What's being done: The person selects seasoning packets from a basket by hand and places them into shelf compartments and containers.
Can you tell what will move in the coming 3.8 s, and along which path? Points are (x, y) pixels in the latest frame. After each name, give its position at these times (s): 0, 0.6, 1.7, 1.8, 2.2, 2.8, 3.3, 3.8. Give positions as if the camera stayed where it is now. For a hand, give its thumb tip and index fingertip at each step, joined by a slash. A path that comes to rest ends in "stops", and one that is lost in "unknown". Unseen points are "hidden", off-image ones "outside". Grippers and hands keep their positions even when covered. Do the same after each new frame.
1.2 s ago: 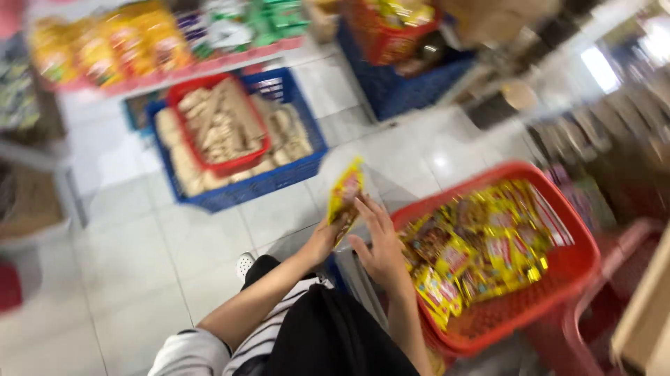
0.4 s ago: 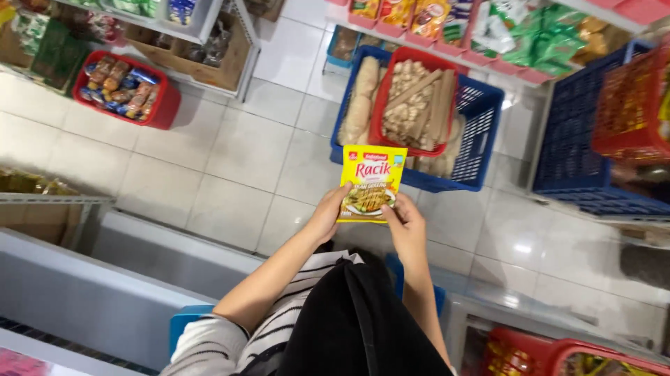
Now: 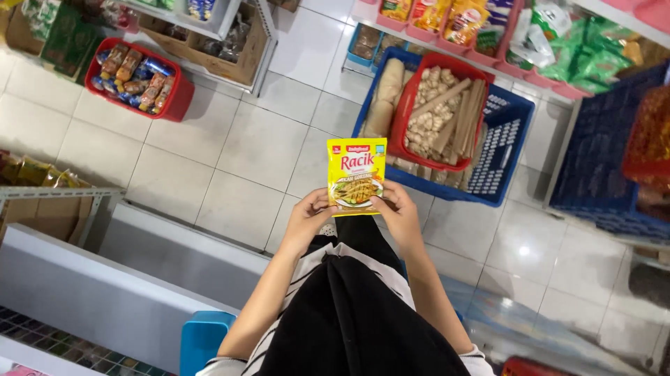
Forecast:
yellow Racik seasoning packet: (356, 176) (308, 41) outside outside outside outside outside hidden
left hand: (335, 209)/(336, 191) (278, 67)/(278, 49) outside outside outside outside (300, 145)/(322, 150) (307, 219)/(326, 229)
right hand: (374, 198)/(377, 183) (326, 68)/(330, 59) outside outside outside (323, 58)/(337, 56) (281, 175)/(295, 181) (293, 257)/(306, 266)

